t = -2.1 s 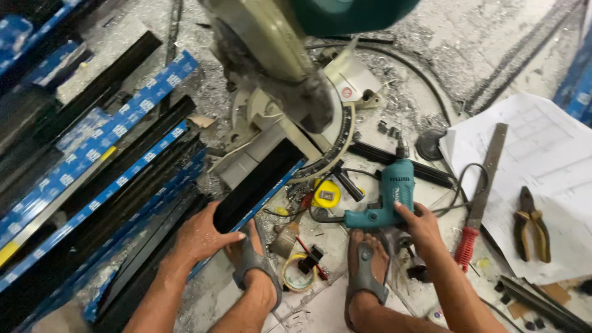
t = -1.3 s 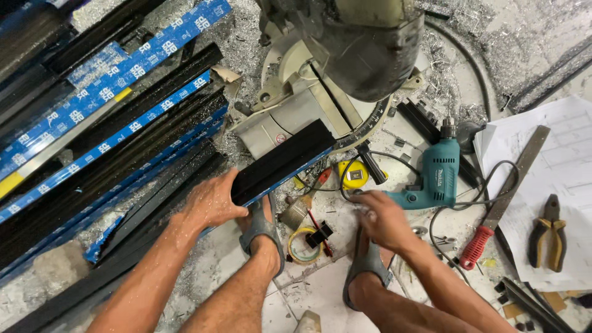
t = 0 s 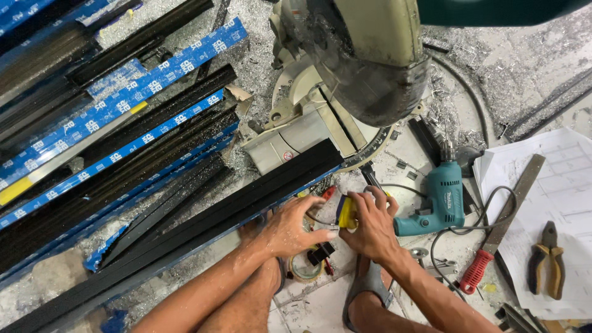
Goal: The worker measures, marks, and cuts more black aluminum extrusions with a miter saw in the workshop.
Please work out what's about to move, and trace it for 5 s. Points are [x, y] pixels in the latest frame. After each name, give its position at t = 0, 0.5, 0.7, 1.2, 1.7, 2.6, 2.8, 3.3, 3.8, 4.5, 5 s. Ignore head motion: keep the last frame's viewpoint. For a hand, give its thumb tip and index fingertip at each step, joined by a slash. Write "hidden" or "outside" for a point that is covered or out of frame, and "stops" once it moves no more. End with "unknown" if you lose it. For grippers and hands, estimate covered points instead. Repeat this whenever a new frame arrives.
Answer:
yellow tape measure: [347, 212] [318, 259] [301, 267] [243, 258] [250, 249] stops
red pencil: [320, 249] [320, 249] [320, 249] [320, 249] [320, 249] [346, 219] [324, 241] [379, 154] [354, 144] [351, 149] [350, 151]
small black profile offcut: [321, 253] [321, 253] [321, 253] [321, 253] [321, 253] [347, 240] [329, 274] [301, 305] stops
left hand: [335, 238]/[325, 202] [329, 244]/[334, 224] [320, 255]/[334, 228] [265, 220]/[251, 238] [254, 209]/[244, 194] [249, 207]/[252, 197] stops
right hand: [347, 232]/[350, 195] [326, 261]/[314, 220] [321, 261]/[302, 229] [344, 154]/[346, 142] [335, 184]/[338, 176] [346, 202]/[335, 192] [329, 222]/[322, 218] [332, 160]/[328, 156] [322, 160]/[321, 161] stops

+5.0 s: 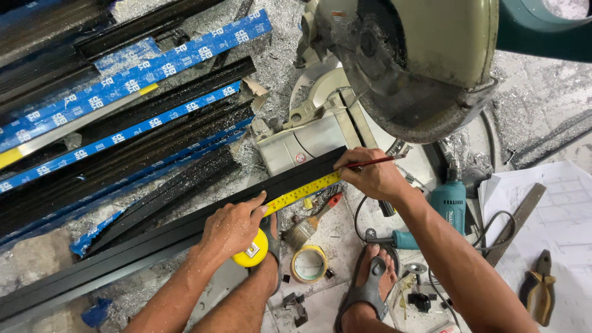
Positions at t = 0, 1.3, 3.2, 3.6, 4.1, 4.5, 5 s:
long black aluminum extrusion: [180, 235] [180, 235] [165, 202] [159, 206] [168, 200] stops
yellow tape measure: [251, 249] [315, 256] [341, 267] stops
red pencil: [370, 162] [354, 248] [349, 297] stops
Makita miter saw: [407, 68] [407, 68] [395, 41] [394, 80] [395, 82] stops
left hand: [260, 208]/[262, 197] [333, 221]/[324, 196] [279, 175]/[254, 137] [271, 175]/[256, 136] [279, 174]/[252, 132] stops
right hand: [339, 171]/[334, 168] [315, 265]/[316, 244] outside outside/[536, 81] outside/[517, 98] outside/[513, 105] outside/[510, 115]

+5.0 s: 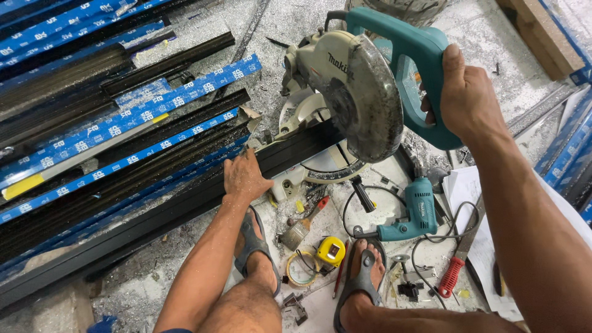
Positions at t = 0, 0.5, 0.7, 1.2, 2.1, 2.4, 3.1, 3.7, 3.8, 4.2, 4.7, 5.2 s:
right hand: [452, 46]/[426, 102] [451, 51]/[425, 101] [452, 52]/[424, 104] [452, 52]/[422, 105] [452, 56]/[421, 100] [451, 59]/[423, 106] [451, 64]/[422, 115] [452, 72]/[419, 116] stops

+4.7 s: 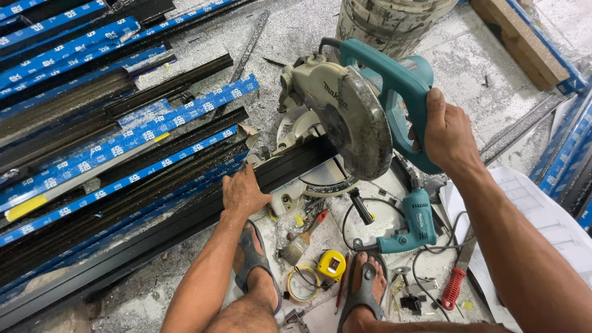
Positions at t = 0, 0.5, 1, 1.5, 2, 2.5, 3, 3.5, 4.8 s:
left hand: [274, 193]/[248, 166] [275, 193]/[248, 165] [275, 194]/[248, 165] [274, 194]/[248, 166] [268, 197]/[246, 166] [261, 200]/[248, 170] stops
right hand: [436, 91]/[408, 131] [436, 90]/[408, 130] [435, 91]/[407, 132] [435, 86]/[408, 130] [433, 62]/[412, 116] [434, 70]/[411, 120] [435, 75]/[412, 126] [435, 84]/[411, 131] [431, 74]/[413, 120]

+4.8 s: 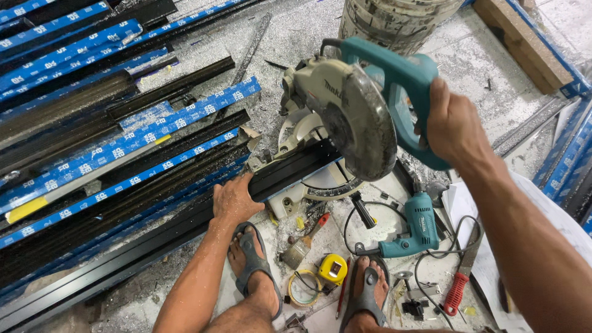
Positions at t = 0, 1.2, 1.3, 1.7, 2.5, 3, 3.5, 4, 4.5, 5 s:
long black aluminum extrusion: [176, 230] [183, 250] [190, 245] [233, 227] [205, 241] [212, 242] [222, 246] [218, 244] [226, 249] [235, 248]
Makita miter saw: [352, 117] [354, 101] stops
yellow and black pliers: [506, 296] [506, 296] [506, 296] [506, 296] [504, 242] [384, 183] [363, 182] [364, 183] [370, 185] [382, 176]
left hand: [265, 204]/[251, 175] [240, 239]/[227, 207] [240, 235]/[228, 207] [240, 235]/[229, 210] [251, 241]/[226, 211] [259, 231]/[244, 209] [264, 242]/[253, 218] [262, 241]/[261, 231] [265, 249]/[261, 229] [269, 247]/[269, 215]
right hand: [436, 79]/[418, 125] [414, 154]/[430, 129] [424, 175]/[432, 157] [466, 256]/[475, 252] [510, 269]/[516, 277] [382, 248]/[378, 241] [355, 244]/[359, 238] [363, 247]/[363, 242] [364, 245]/[361, 235] [365, 234]/[368, 234]

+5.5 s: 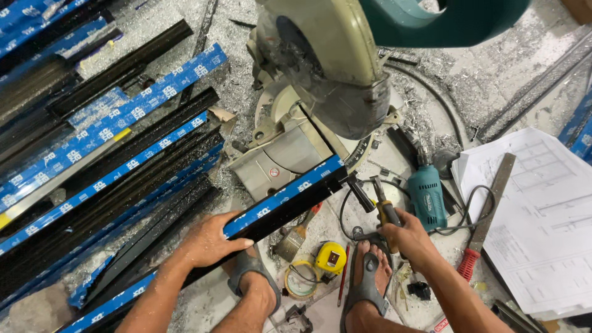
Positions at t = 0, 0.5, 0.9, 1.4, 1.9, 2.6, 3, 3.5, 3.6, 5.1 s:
long black aluminum extrusion: [208, 248] [214, 251] [201, 254] [211, 260] [190, 273] [182, 256] [164, 256] [154, 262] [149, 264] [154, 266]
yellow and black pliers: [386, 208] [358, 213] [357, 218] [356, 209] [362, 207] [389, 198] stops
small black profile offcut: [298, 319] [298, 319] [298, 319] [298, 319] [298, 319] [298, 319] [298, 319] [298, 319] hidden [297, 187]
left hand: [251, 245]/[247, 218] [255, 244]/[253, 210] [251, 250]/[249, 228] [254, 252]/[255, 214] [259, 246]/[259, 215] [239, 228]/[240, 222] [220, 217]/[211, 218] [251, 224]/[230, 192] [252, 223]/[229, 191] [312, 202]/[289, 160]
right hand: [376, 234]/[379, 227] [359, 241]/[359, 233] [360, 244]/[360, 238] [354, 235]/[356, 234] [361, 241]/[361, 233] [386, 222]/[394, 213] [388, 221]/[402, 213] [312, 326]/[292, 325] outside [312, 200]/[309, 182]

